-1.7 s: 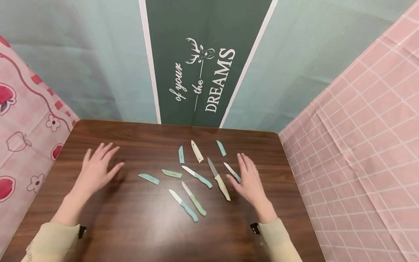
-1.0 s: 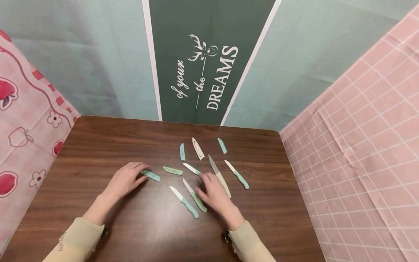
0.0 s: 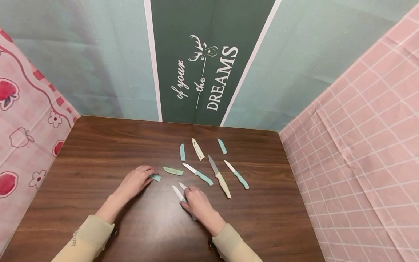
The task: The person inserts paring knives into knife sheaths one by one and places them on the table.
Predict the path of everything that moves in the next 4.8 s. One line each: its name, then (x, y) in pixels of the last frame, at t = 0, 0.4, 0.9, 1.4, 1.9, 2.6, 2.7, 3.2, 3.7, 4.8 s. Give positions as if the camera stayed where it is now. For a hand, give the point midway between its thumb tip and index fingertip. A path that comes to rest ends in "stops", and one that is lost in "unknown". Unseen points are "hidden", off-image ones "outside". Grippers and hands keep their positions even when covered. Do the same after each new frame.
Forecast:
light blue paring knife with broad white blade: (184, 202) (183, 201) (182, 202) (180, 196) (192, 177) (192, 171) stops
light blue knife sheath: (153, 177) (153, 176) (150, 177) (149, 174) (152, 169) (157, 162) stops
left hand: (156, 178) (156, 178) (154, 182) (153, 176) (155, 168) (159, 161) (159, 161) (162, 161) stops
right hand: (186, 203) (186, 203) (186, 204) (184, 198) (194, 180) (195, 173) stops

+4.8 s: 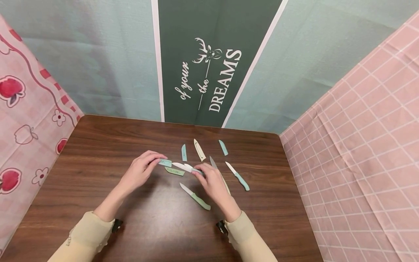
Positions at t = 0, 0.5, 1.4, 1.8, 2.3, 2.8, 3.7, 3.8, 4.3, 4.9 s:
light blue knife sheath: (162, 162) (162, 162) (167, 164) (165, 160) (165, 160) (167, 162) (169, 164) (169, 165) (171, 166) (173, 166)
left hand: (165, 161) (165, 160) (170, 162) (166, 161) (165, 161) (169, 162) (172, 163) (172, 164) (174, 164) (176, 165)

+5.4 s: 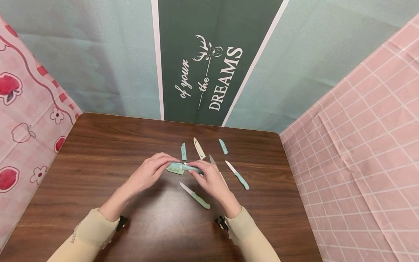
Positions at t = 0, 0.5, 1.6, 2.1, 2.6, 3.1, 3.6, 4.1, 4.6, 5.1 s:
light blue paring knife with broad white blade: (184, 167) (183, 168) (177, 168) (166, 166) (151, 164) (139, 163) (133, 162) (130, 161) stops
light blue knife sheath: (174, 165) (174, 165) (169, 168) (160, 166) (146, 165) (133, 165) hidden hidden hidden (115, 166)
left hand: (177, 164) (179, 166) (175, 170) (167, 167) (150, 165) (138, 165) (133, 164) (129, 163) (135, 162) (159, 167)
right hand: (190, 170) (189, 171) (190, 171) (195, 172) (204, 173) (209, 175) (210, 178) (205, 184) (198, 193) (197, 196)

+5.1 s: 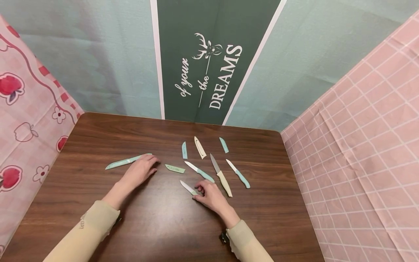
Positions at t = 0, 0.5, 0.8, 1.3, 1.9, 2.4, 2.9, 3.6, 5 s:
green paring knife: (195, 194) (196, 194) (195, 194) (195, 193) (198, 186) (202, 172) (206, 168) stops
green knife sheath: (175, 168) (176, 169) (177, 169) (176, 171) (175, 170) (178, 161) (180, 157) (181, 155) (186, 158)
left hand: (160, 166) (176, 170) (178, 170) (177, 171) (175, 169) (178, 161) (179, 157) (180, 156) (184, 158)
right hand: (197, 195) (198, 196) (199, 198) (199, 198) (203, 189) (212, 176) (214, 172) (214, 169) (211, 168)

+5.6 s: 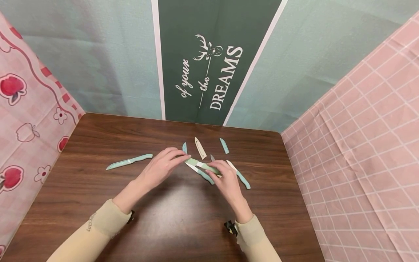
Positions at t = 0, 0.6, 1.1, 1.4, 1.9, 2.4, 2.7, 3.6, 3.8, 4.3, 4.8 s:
green paring knife: (204, 166) (203, 166) (202, 166) (202, 166) (201, 168) (198, 167) (196, 168) (188, 169) (184, 172) (169, 172) (158, 174)
green knife sheath: (190, 161) (193, 162) (193, 162) (193, 163) (192, 164) (192, 165) (190, 166) (183, 168) hidden hidden hidden
left hand: (187, 160) (189, 161) (190, 162) (190, 162) (192, 165) (193, 166) (194, 168) (189, 170) (186, 172) (169, 173) (158, 176)
right hand: (210, 170) (209, 170) (207, 170) (207, 170) (204, 170) (202, 168) (200, 169) (193, 171) (190, 172) (181, 175) (170, 177)

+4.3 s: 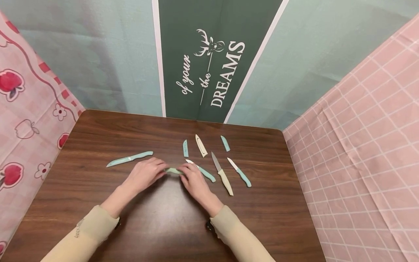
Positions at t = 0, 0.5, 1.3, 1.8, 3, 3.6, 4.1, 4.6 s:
green paring knife: (169, 170) (159, 173) (152, 176) (150, 176) (149, 176) (160, 179) stops
left hand: (170, 171) (159, 174) (153, 178) (150, 179) (148, 179) (166, 170) (179, 165) (188, 158)
right hand: (181, 173) (170, 175) (165, 179) (162, 179) (163, 179) (179, 172) (199, 170) (204, 173)

